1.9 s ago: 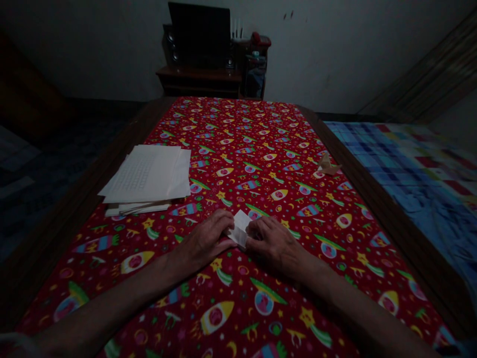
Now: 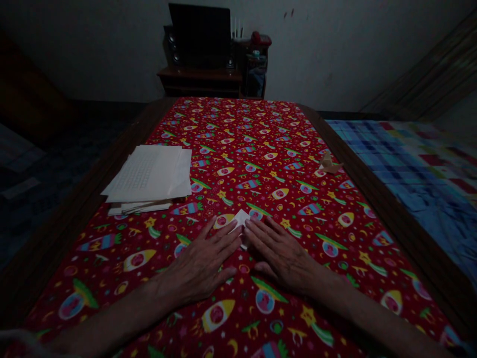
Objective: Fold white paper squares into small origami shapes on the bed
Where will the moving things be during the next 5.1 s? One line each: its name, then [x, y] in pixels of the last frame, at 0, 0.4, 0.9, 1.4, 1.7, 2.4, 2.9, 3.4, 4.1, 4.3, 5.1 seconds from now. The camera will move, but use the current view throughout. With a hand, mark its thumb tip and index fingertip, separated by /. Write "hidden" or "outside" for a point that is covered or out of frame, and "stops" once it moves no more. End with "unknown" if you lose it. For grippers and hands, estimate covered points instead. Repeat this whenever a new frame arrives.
small folded white origami paper: [241, 227] [242, 228] [241, 229] [241, 230] [241, 230] [241, 230] [244, 230] [243, 230] [241, 229] [239, 228] [250, 215]
left hand: [234, 268]/[246, 240] [230, 272]/[246, 252] [232, 236]/[235, 234] [229, 227]/[228, 232] [229, 221]/[226, 228] [230, 222]/[224, 226] [241, 244]/[249, 226] [239, 253]/[246, 230] [218, 248]/[230, 228] [221, 230]/[226, 226] [243, 216]/[248, 211]
right hand: [254, 269]/[244, 235] [256, 262]/[244, 243] [250, 245]/[246, 242] [251, 224]/[253, 228] [251, 222]/[256, 227] [252, 220]/[256, 225] [252, 220]/[255, 225] [254, 223]/[250, 219] [265, 248]/[251, 231] [259, 239]/[250, 231] [251, 211]/[250, 225]

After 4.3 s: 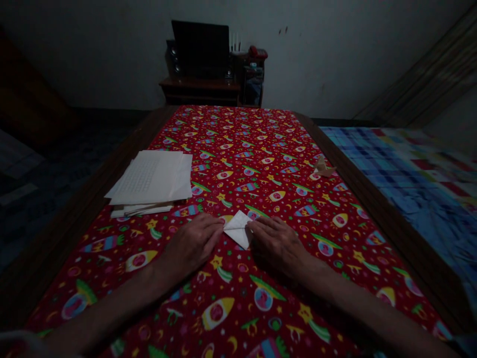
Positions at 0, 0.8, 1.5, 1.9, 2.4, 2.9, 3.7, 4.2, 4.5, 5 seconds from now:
small folded white origami paper: [238, 229] [249, 215] [247, 224] [246, 219] [244, 222] [243, 220] stops
left hand: [222, 230]/[226, 227] [242, 215]/[247, 212] [238, 229]/[245, 224] [237, 226]/[238, 227] [233, 226]/[229, 230] [229, 225]/[232, 229] [228, 223]/[225, 229] [235, 230]/[251, 219] [231, 243]/[254, 226] [235, 247]/[246, 226]
right hand: [257, 239]/[249, 231] [250, 211]/[249, 226] [260, 240]/[255, 229] [261, 228]/[258, 230] [258, 222]/[260, 227] [259, 229]/[258, 232] [257, 223]/[259, 228] [256, 223]/[259, 229] [257, 223]/[259, 229] [259, 253]/[249, 229]

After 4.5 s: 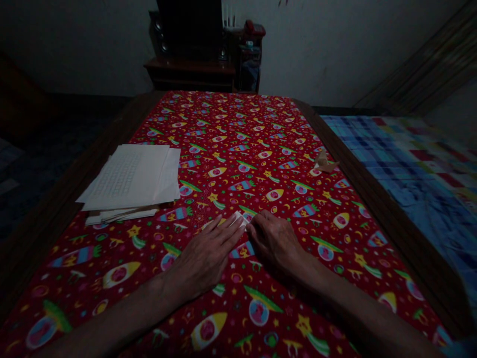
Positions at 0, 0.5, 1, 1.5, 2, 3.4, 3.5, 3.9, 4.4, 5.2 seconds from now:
small folded white origami paper: [242, 222] [238, 221] [236, 220] [230, 222] [230, 221] [237, 223] stops
left hand: [223, 250]/[248, 230] [227, 254]/[240, 230] [220, 252]/[231, 231] [211, 236]/[223, 223] [216, 228]/[225, 221] [224, 223]/[236, 207] [226, 223]/[235, 212] [231, 234]/[240, 226] [211, 248]/[242, 238] [218, 248]/[242, 234]
right hand: [252, 226]/[255, 231] [254, 260]/[243, 233] [246, 254]/[231, 234] [242, 239]/[233, 229] [246, 232]/[236, 228] [249, 224]/[248, 221] [249, 224]/[248, 220] [248, 235]/[241, 226] [254, 241]/[240, 229] [253, 227]/[240, 213]

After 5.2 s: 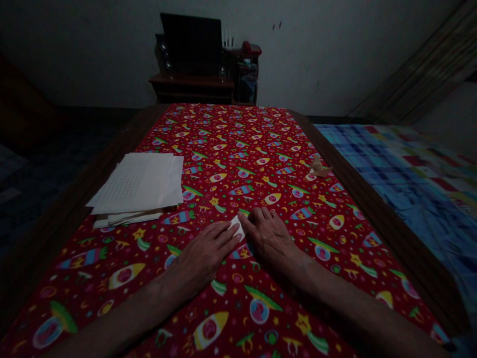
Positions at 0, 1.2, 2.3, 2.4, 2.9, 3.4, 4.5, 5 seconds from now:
small folded white origami paper: [237, 227] [240, 235] [241, 240] [241, 240] [241, 241] [240, 240] [239, 243] [240, 244]
left hand: [219, 250]/[243, 236] [238, 225]/[238, 226] [239, 227]/[240, 230] [240, 228]/[241, 232] [240, 229]/[240, 233] [237, 229]/[238, 233] [234, 229]/[237, 231] [237, 232]/[241, 232]
right hand: [253, 230]/[240, 216] [245, 226]/[246, 229] [251, 234]/[244, 232] [250, 234]/[247, 236] [250, 235]/[248, 238] [250, 233]/[246, 233] [251, 235]/[249, 236] [250, 237]/[245, 237]

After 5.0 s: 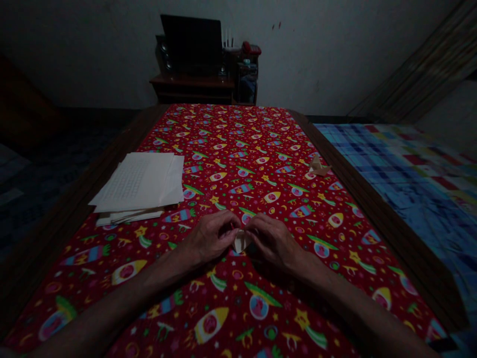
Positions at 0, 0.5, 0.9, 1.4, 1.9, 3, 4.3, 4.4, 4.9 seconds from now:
small folded white origami paper: [240, 242] [239, 241] [239, 242] [247, 241] [241, 236] [247, 229] [243, 238] stops

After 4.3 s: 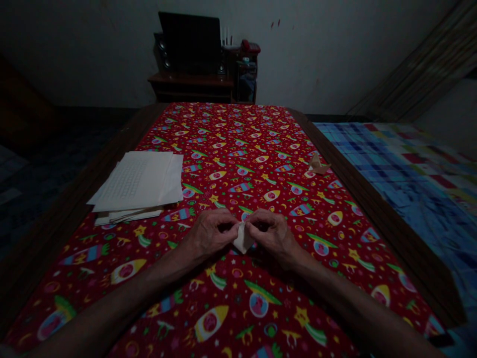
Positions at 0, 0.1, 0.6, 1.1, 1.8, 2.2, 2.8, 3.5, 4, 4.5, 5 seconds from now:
small folded white origami paper: [243, 237] [243, 237] [242, 239] [242, 241] [242, 227] [243, 227] [243, 226] [243, 221] [241, 224] [241, 227] [240, 228]
left hand: [239, 225]/[240, 231] [239, 225]/[240, 230] [241, 225]/[239, 227] [236, 224]/[236, 227] [226, 222]/[230, 221] [233, 226]/[239, 221] [231, 224]/[234, 223] stops
right hand: [249, 225]/[246, 230] [248, 225]/[245, 230] [245, 226]/[246, 227] [248, 226]/[248, 228] [261, 223]/[256, 225] [260, 225]/[257, 228] [262, 225]/[260, 224] [254, 222]/[251, 221] [250, 223]/[246, 217] [250, 230]/[247, 232] [244, 230]/[237, 226]

